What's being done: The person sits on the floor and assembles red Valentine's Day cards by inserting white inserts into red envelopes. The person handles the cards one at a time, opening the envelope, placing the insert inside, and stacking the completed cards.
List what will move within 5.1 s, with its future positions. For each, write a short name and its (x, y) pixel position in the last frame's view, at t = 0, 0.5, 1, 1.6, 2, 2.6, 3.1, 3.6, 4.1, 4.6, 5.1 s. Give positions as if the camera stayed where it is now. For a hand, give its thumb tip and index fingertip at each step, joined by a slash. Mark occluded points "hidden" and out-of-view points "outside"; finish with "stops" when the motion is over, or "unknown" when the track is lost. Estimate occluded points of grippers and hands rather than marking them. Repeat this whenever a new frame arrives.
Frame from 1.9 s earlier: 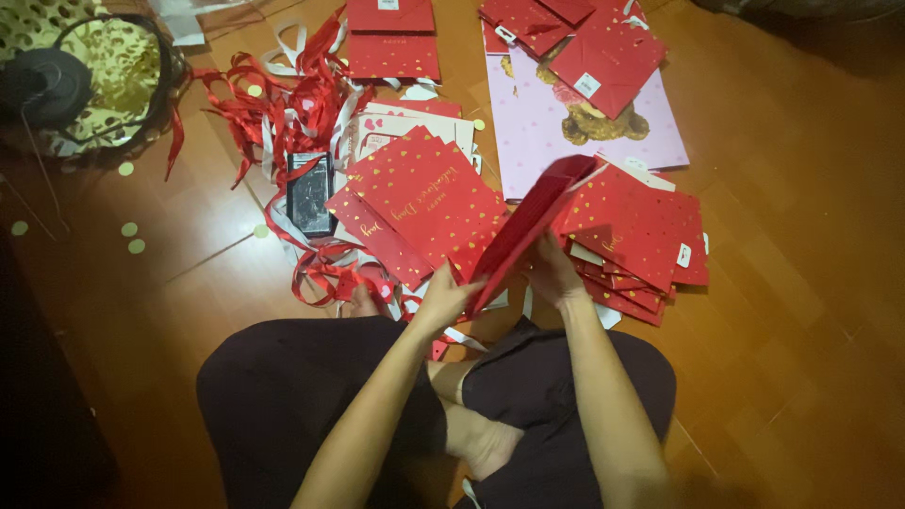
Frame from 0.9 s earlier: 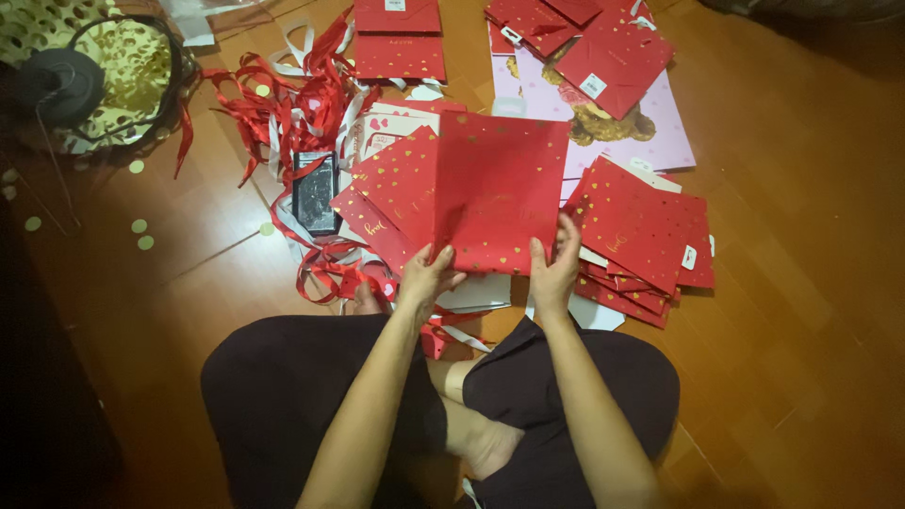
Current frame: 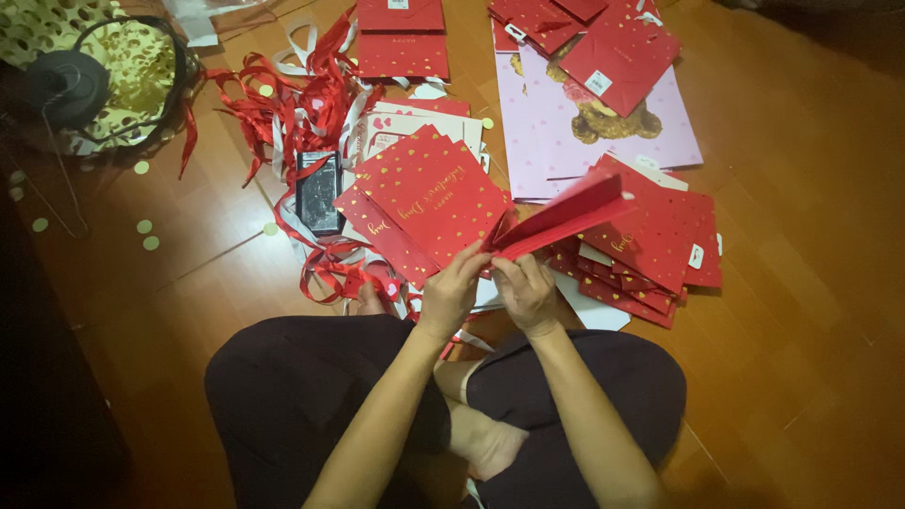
red Valentine's gift bag with gold hearts: (554, 221) (554, 222) (557, 224) (551, 230) (474, 191) (490, 190) (665, 164) (639, 219) stops
red Valentine's gift bag with gold hearts: (448, 202) (448, 202) (448, 202) (448, 202) (448, 202) (448, 202) (448, 202) (448, 202) (457, 198) (453, 210) (493, 240)
left hand: (478, 267)/(482, 248) (476, 267)/(478, 246) (475, 267)/(473, 245) (472, 274)/(477, 254) (432, 242)/(435, 243) (443, 244)/(431, 235) (447, 241)/(445, 228) (462, 257)/(450, 233) (462, 258)/(448, 236) (453, 248)/(448, 240) (483, 272)/(488, 261)
right hand: (496, 268)/(497, 258) (495, 267)/(495, 259) (495, 268)/(495, 261) (491, 274)/(488, 266) (519, 254)/(529, 237) (525, 246)/(535, 231) (644, 253)/(650, 242) (557, 249)/(548, 243) (510, 263)/(504, 259) (478, 275)/(477, 259) (497, 277)/(497, 267)

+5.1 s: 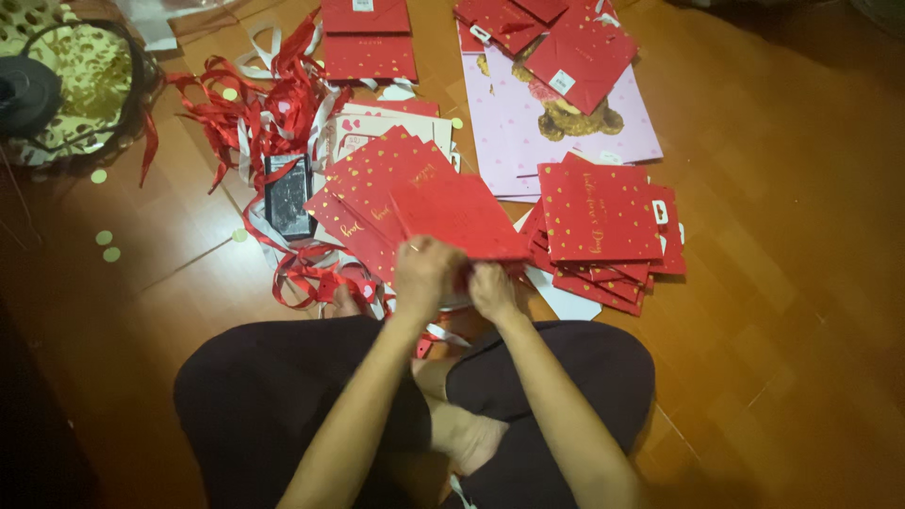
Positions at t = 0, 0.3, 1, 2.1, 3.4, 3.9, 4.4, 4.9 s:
red Valentine's gift bag with gold hearts: (460, 226) (495, 251) (509, 232) (439, 224) (431, 232) (423, 238) (454, 284) (329, 324)
white cardboard insert: hidden hidden hidden hidden (436, 316) (418, 332) (498, 331) (472, 298)
stack of white inserts: (453, 284) (453, 284) hidden (464, 282) (458, 227) stops
left hand: (457, 269)/(461, 257) (527, 336)/(532, 319) (505, 312)/(519, 287) (386, 232)/(385, 211) (372, 226)/(372, 205) (373, 226)/(371, 209) (432, 256)/(440, 241) (435, 261)/(440, 255)
right hand: (472, 274)/(472, 265) (479, 281)/(480, 262) (489, 267)/(495, 252) (480, 266)/(483, 263) (535, 274)/(549, 253) (420, 346)/(418, 310) (547, 340)/(509, 318) (530, 303)/(522, 285)

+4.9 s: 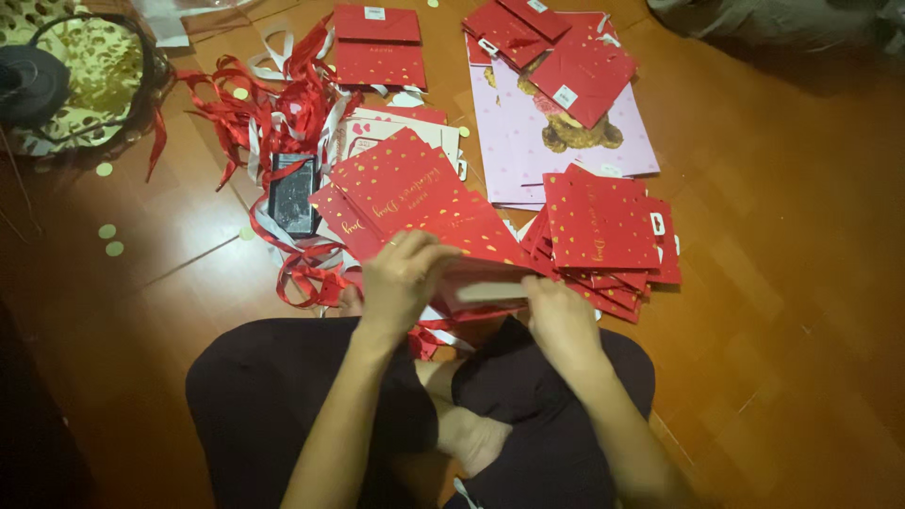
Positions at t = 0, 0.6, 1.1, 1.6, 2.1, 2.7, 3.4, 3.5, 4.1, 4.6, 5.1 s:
red Valentine's gift bag with gold hearts: (467, 259) (483, 288) (480, 288) (488, 297) (482, 298) (457, 283) (464, 252) (463, 243) (454, 227) (416, 189) (423, 196)
white cardboard insert: (491, 291) hidden hidden hidden hidden (463, 281) hidden hidden hidden hidden hidden
left hand: (448, 258)/(454, 252) (463, 262)/(465, 259) (456, 254)/(457, 247) (463, 259)/(463, 251) (460, 261)/(459, 253) (387, 222)/(387, 206) (427, 275)/(426, 229) (421, 258)/(417, 220) (414, 254)/(408, 238) (400, 237)/(399, 229) (397, 227)/(394, 217)
right hand: (535, 304)/(527, 286) (447, 284)/(444, 255) (446, 284)/(441, 261) (430, 297)/(423, 278) (432, 297)/(423, 283) (494, 313)/(533, 241) (501, 268)/(510, 230) (495, 262)/(506, 227) (480, 262)/(499, 229) (495, 247)/(531, 219) (472, 267)/(485, 240)

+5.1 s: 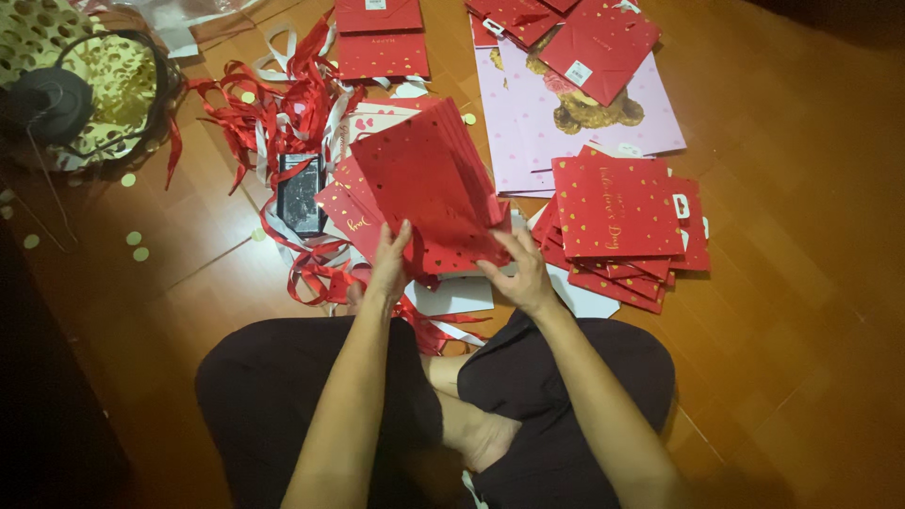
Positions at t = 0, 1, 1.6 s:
red Valentine's gift bag with gold hearts: (431, 191) (473, 209) (606, 198)
left hand: (407, 224)/(406, 213) (437, 238)/(434, 224) (442, 249)/(415, 214)
right hand: (483, 264)/(496, 235) (532, 235)/(529, 227) (587, 229)/(561, 228)

